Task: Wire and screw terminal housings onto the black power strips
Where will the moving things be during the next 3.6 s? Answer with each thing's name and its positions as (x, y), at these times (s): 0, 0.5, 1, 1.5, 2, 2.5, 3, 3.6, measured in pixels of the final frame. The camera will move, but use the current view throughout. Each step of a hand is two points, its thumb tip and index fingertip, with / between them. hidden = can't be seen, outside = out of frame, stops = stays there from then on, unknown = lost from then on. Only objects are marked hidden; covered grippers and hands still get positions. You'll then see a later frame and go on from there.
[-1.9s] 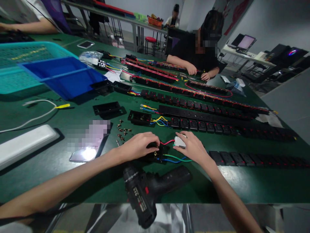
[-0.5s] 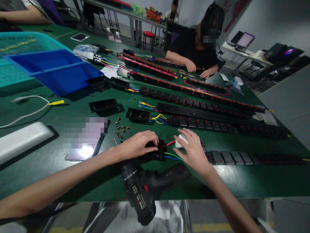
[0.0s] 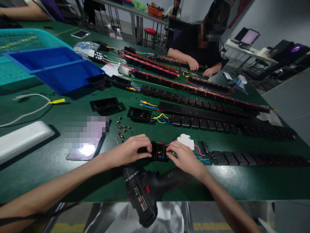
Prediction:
left hand: (152, 156)/(149, 154) (154, 153)/(155, 152) (155, 154)/(161, 154) (156, 154)/(160, 155) (157, 154)/(160, 155) (156, 155)/(160, 157) (157, 154)/(161, 154) (157, 155)/(160, 157)

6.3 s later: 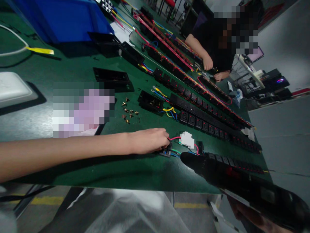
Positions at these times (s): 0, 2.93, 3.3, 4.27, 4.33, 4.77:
black cordless drill: hidden (251, 157) (243, 158) (258, 187) (259, 188) (264, 198)
left hand: (162, 147)/(162, 150) (163, 150)/(167, 149) (163, 150)/(166, 150) (163, 151)/(165, 152) (163, 151)/(165, 151) (166, 147)/(166, 144)

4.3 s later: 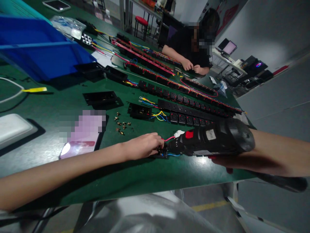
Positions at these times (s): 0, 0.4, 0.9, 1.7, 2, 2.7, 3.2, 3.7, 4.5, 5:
black cordless drill: (237, 161) (245, 169) (205, 175) (156, 182) (154, 177) stops
white circuit breaker: (179, 134) (179, 134) (179, 134) (179, 134) (179, 134) (178, 138) (177, 140) (182, 140) (185, 142) (185, 142)
left hand: (158, 152)/(160, 152) (160, 147)/(160, 145) (158, 142)/(153, 142) (154, 147)/(155, 144) (161, 146)/(162, 143) (164, 137)/(166, 136) (160, 137)/(160, 135) (166, 146)/(167, 145) (164, 141)/(163, 144) (164, 141)/(163, 143)

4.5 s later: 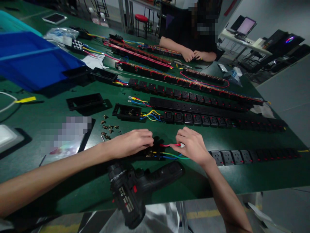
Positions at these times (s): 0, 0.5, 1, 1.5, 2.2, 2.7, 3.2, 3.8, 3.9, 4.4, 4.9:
white circuit breaker: (182, 144) (181, 144) (181, 146) (188, 141) stops
left hand: (151, 146)/(151, 149) (151, 146)/(151, 148) (154, 148)/(157, 147) (152, 148)/(154, 148) (149, 148)/(153, 145) (152, 148)/(155, 146) (155, 149)/(157, 148) (155, 148)/(155, 147) (155, 148)/(155, 147) (155, 161)/(156, 148) (154, 160)/(156, 147)
right hand: (171, 144)/(180, 145) (169, 146)/(178, 147) (168, 147)/(178, 148) (166, 149)/(167, 146) (161, 150)/(165, 150) (162, 149)/(165, 150) (162, 150)/(164, 149) (163, 149)/(166, 149) stops

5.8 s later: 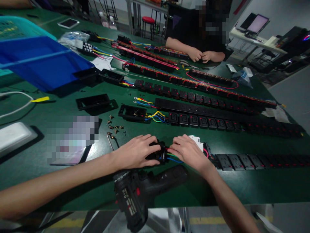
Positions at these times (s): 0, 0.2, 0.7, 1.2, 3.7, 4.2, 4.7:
black cordless drill: (140, 190) (140, 190) (140, 190) (140, 190) hidden hidden (204, 126)

